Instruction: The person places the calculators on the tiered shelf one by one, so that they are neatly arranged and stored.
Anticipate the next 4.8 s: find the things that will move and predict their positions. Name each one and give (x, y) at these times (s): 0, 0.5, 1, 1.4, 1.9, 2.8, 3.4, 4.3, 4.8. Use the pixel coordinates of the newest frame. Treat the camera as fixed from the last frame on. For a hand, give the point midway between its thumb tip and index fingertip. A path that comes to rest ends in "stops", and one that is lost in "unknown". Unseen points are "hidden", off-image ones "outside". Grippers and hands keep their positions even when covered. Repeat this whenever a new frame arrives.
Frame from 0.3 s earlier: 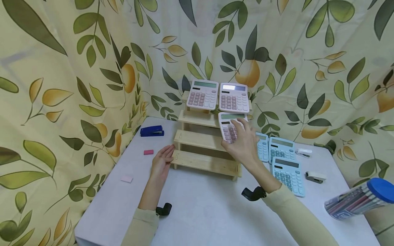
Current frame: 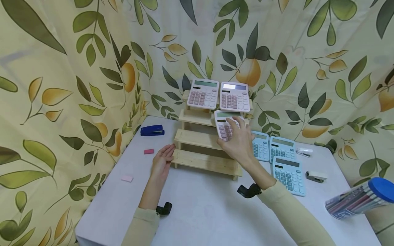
pink calculator: (229, 126) (221, 125) (215, 123) (210, 121) (206, 119) (200, 119) stops
right hand: (229, 130) (221, 128) (215, 126) (210, 125) (204, 123) (199, 124) (200, 123) (200, 126) (205, 129)

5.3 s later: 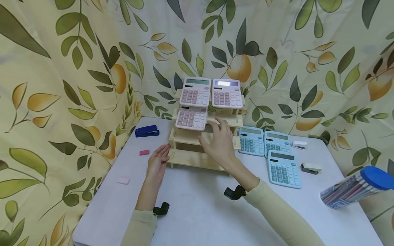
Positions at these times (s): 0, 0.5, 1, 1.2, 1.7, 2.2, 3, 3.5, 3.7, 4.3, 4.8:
right hand: (210, 130) (227, 132) (239, 136) (244, 137) (257, 143) (272, 149) (280, 162) (282, 167) stops

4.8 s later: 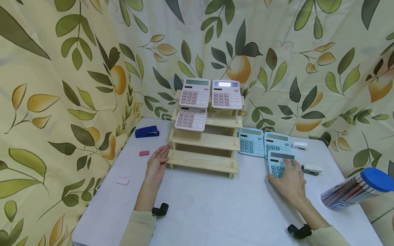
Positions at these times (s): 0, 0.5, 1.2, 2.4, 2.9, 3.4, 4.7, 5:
light blue calculator: (284, 169) (284, 165) (284, 158) (276, 147) (269, 141) (262, 137) (246, 130) (243, 129)
right hand: (284, 167) (284, 163) (285, 158) (278, 147) (272, 142) (265, 138) (249, 131) (246, 130)

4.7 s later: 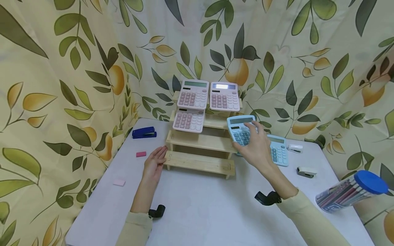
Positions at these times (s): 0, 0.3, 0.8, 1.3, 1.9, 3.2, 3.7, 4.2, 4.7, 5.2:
light blue calculator: (244, 132) (241, 131) (234, 129) (228, 128) (223, 126) (219, 123) stops
right hand: (246, 133) (243, 132) (235, 130) (230, 129) (224, 127) (220, 127) (222, 127) (228, 127) (241, 132) (253, 138)

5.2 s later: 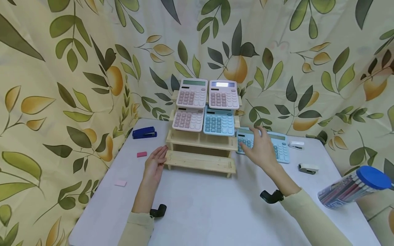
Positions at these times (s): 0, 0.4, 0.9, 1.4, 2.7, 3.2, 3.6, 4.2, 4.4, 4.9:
right hand: (253, 136) (256, 140) (254, 141) (250, 142) (246, 142) (247, 142) (248, 143) (252, 142) (253, 141) (256, 139)

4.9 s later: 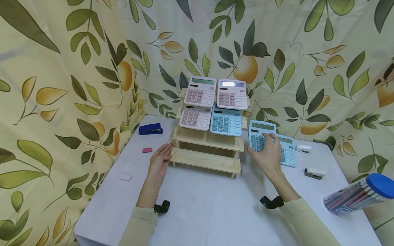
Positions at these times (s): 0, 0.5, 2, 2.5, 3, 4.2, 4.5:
light blue calculator: (263, 137) (264, 139) (260, 150) (258, 152) (255, 154) (236, 152) (231, 151)
right hand: (263, 141) (264, 142) (262, 156) (260, 158) (256, 159) (237, 156) (233, 155)

